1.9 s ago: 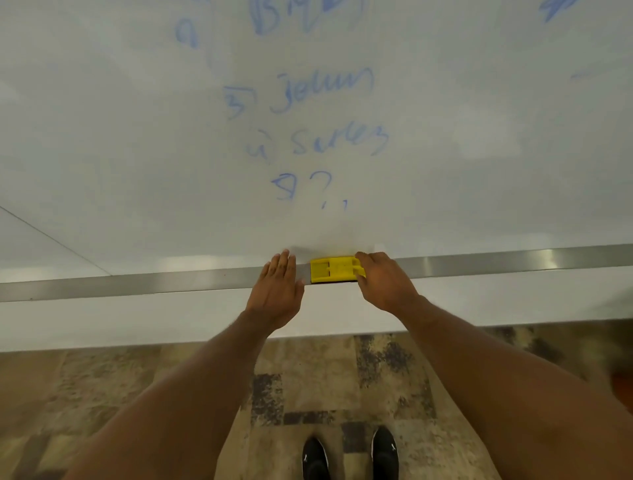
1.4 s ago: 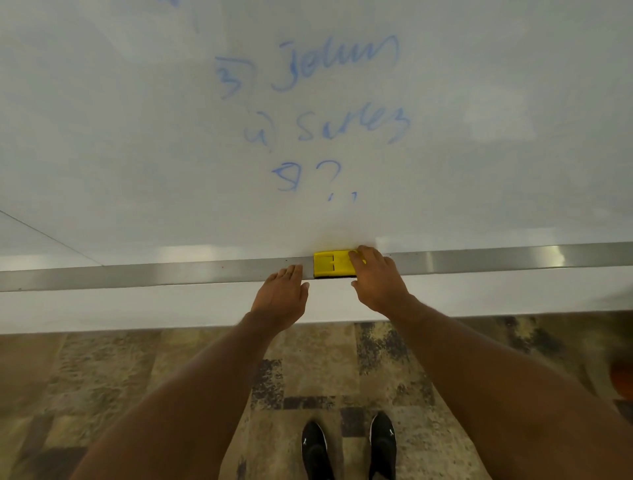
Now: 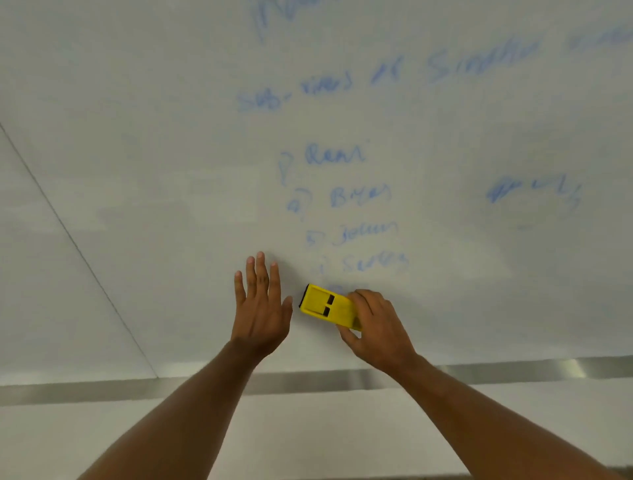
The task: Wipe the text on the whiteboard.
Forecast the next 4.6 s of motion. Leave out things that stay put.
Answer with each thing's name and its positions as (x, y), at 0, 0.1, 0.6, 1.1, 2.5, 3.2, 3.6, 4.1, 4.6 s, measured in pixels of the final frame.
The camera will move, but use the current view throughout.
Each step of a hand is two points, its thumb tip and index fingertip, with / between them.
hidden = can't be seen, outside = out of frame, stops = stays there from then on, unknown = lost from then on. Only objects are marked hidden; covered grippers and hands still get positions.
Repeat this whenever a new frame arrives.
yellow whiteboard eraser: (336, 309) (328, 288) (287, 126) outside outside outside outside outside outside
left hand: (289, 297)/(270, 263) (276, 273)/(256, 239) (211, 141)/(182, 99) (172, 14)/outside outside outside outside outside outside
right hand: (339, 325)/(349, 298) (332, 306)/(340, 280) (293, 155)/(306, 113) outside outside outside outside outside outside

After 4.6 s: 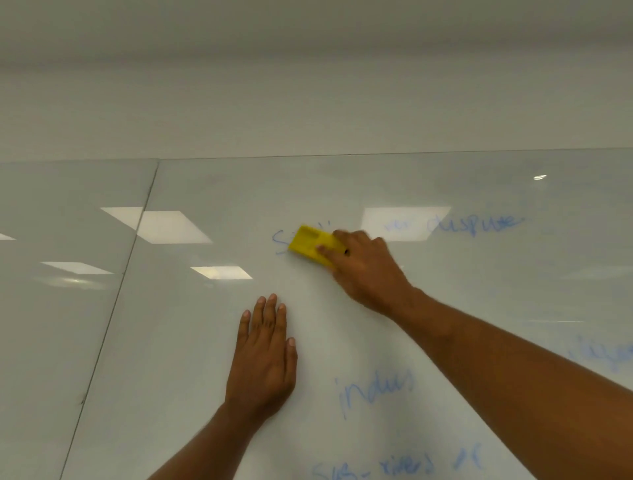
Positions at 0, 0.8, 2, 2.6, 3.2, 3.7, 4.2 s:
yellow whiteboard eraser: (322, 248) (305, 230) (459, 225) (479, 253) (534, 227) (535, 206) outside
left hand: (287, 340)/(279, 305) (288, 340)/(280, 305) (350, 304)/(338, 274) (416, 296)/(396, 265) (426, 296)/(400, 269) (429, 296)/(401, 267) (481, 306)/(458, 276)
right hand: (335, 265)/(322, 242) (313, 244)/(302, 222) (455, 243)/(459, 216) (491, 276)/(480, 249) (539, 248)/(534, 220) (539, 223)/(532, 198) (629, 288)/outside

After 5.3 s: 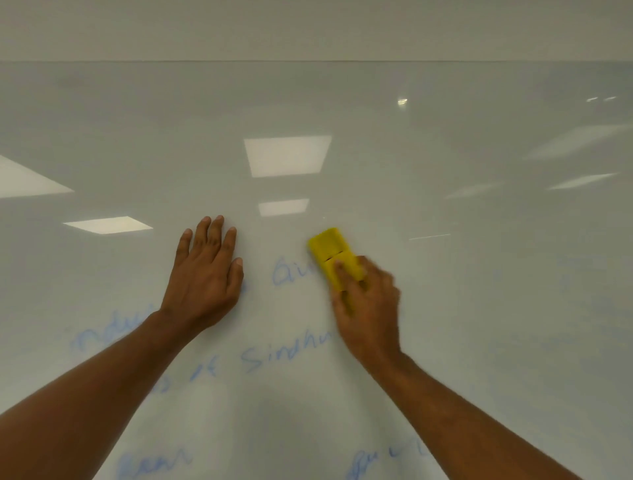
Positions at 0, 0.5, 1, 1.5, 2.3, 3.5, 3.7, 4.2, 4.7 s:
yellow whiteboard eraser: (339, 265) (256, 292) (172, 343) (99, 378) (97, 330) (201, 380) (198, 473) (263, 447) (318, 416)
left hand: (236, 259)/(228, 229) (147, 278)/(141, 245) (63, 307)/(59, 270) (9, 329)/(14, 288) (2, 341)/(6, 299) (60, 351)/(58, 308) (97, 346)/(99, 303) (173, 339)/(174, 297) (228, 329)/(226, 290)
right hand: (336, 288)/(337, 257) (264, 318)/(252, 289) (189, 361)/(168, 337) (120, 398)/(91, 377) (106, 359)/(90, 327) (206, 409)/(199, 378) (230, 474)/(192, 470) (290, 455)/(255, 444) (339, 435)/(315, 412)

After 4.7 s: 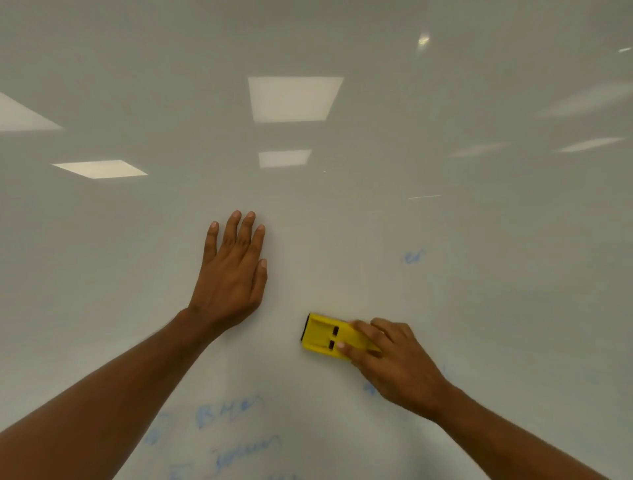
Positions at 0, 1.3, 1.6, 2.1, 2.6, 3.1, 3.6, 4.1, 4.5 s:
yellow whiteboard eraser: (342, 339) (366, 228) (251, 331) (203, 368) (178, 362) (183, 326) (277, 380) (249, 456) (297, 434)
left hand: (261, 260)/(257, 224) (186, 275)/(176, 238) (130, 296)/(117, 259) (101, 347)/(89, 307) (68, 365)/(75, 322) (45, 367)/(53, 322) (88, 375)/(88, 336) (116, 373)/(115, 332) (176, 362)/(176, 322)
right hand: (360, 355)/(341, 335) (364, 255)/(362, 223) (274, 343)/(247, 328) (219, 393)/(197, 370) (190, 387)/(174, 362) (188, 355)/(181, 323) (275, 408)/(275, 376) (267, 470)/(246, 453) (307, 465)/(297, 432)

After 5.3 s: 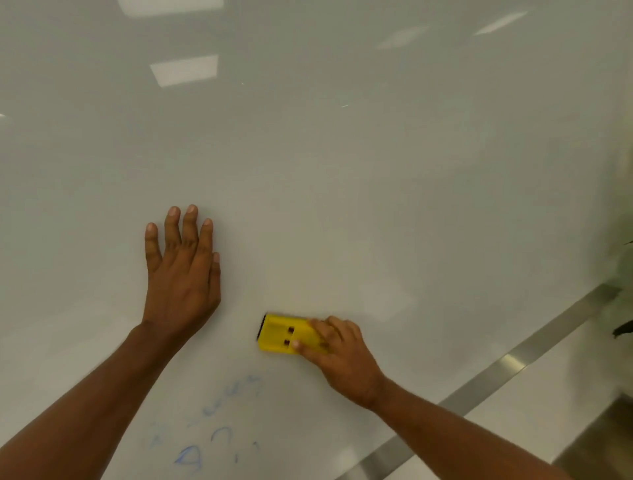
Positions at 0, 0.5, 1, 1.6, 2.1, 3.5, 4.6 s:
yellow whiteboard eraser: (295, 336) (404, 298) (333, 276) (221, 431) (190, 470) (302, 364) (194, 426)
left hand: (211, 252)/(201, 215) (225, 246)/(216, 208) (176, 280)/(162, 242) (76, 360)/(42, 324) (45, 387)/(9, 353) (54, 392)/(18, 358) (56, 400)/(28, 363)
right hand: (321, 345)/(296, 333) (385, 309)/(407, 300) (333, 301)/(336, 272) (246, 423)/(219, 433) (209, 463)/(183, 474) (280, 395)/(305, 369) (158, 465)/(194, 430)

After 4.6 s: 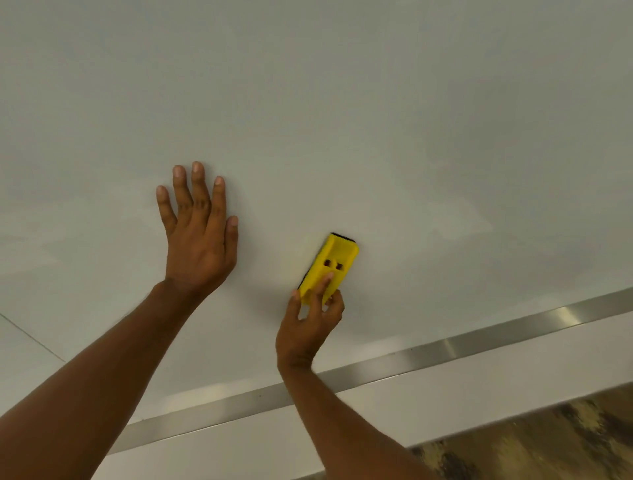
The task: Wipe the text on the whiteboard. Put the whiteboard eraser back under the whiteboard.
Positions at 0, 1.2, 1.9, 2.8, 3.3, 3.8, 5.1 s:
yellow whiteboard eraser: (328, 269) (369, 185) outside outside (239, 116) (316, 254) (367, 364)
left hand: (232, 213)/(213, 172) (281, 139)/(263, 86) (327, 80)/(320, 7) (134, 56)/(80, 3) (173, 151)/(136, 108) (287, 294)/(270, 266) (337, 389)/(348, 393)
right hand: (297, 291)/(330, 272) (395, 196)/(377, 178) (598, 64)/outside outside (306, 131)/(230, 107) (361, 263)/(316, 252) (401, 371)/(374, 348)

